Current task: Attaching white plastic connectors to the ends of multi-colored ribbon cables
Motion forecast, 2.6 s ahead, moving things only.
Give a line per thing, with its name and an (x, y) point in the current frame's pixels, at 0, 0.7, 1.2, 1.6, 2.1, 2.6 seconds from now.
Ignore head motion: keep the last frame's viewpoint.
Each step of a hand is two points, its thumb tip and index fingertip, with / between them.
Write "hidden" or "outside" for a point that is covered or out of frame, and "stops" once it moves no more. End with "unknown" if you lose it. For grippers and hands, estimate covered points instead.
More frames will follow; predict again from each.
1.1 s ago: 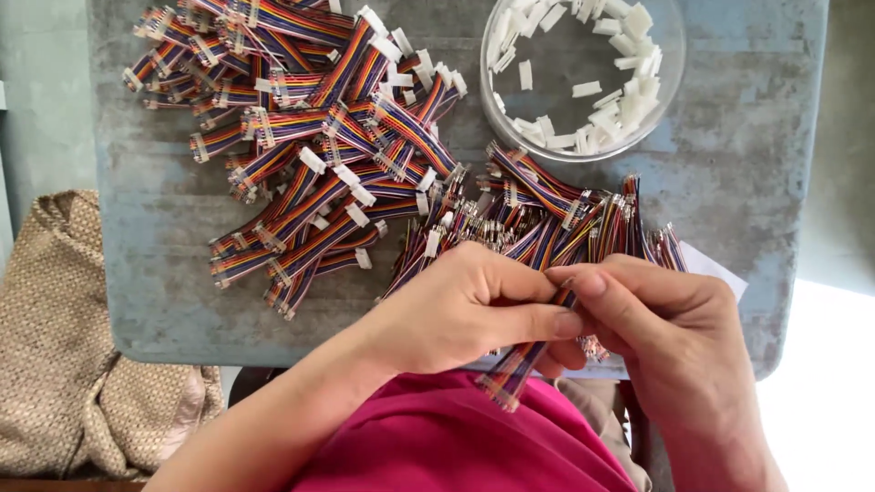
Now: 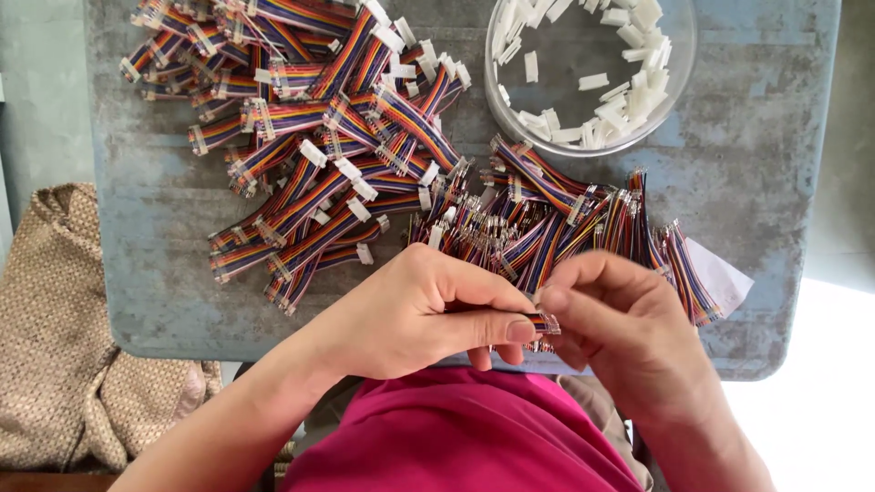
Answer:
multi-colored ribbon cable: (526, 323) (521, 316) (520, 317) (514, 319) (516, 308) (513, 308)
left hand: (528, 335)/(533, 350) (519, 327)/(523, 340) (515, 329)/(514, 345) (514, 327)/(510, 346) (512, 320)/(501, 341) (511, 320)/(500, 336)
right hand: (552, 296)/(555, 296) (538, 332)/(518, 305) (553, 319)/(527, 290) (557, 326)/(532, 290) (556, 319)/(530, 286) (550, 321)/(532, 291)

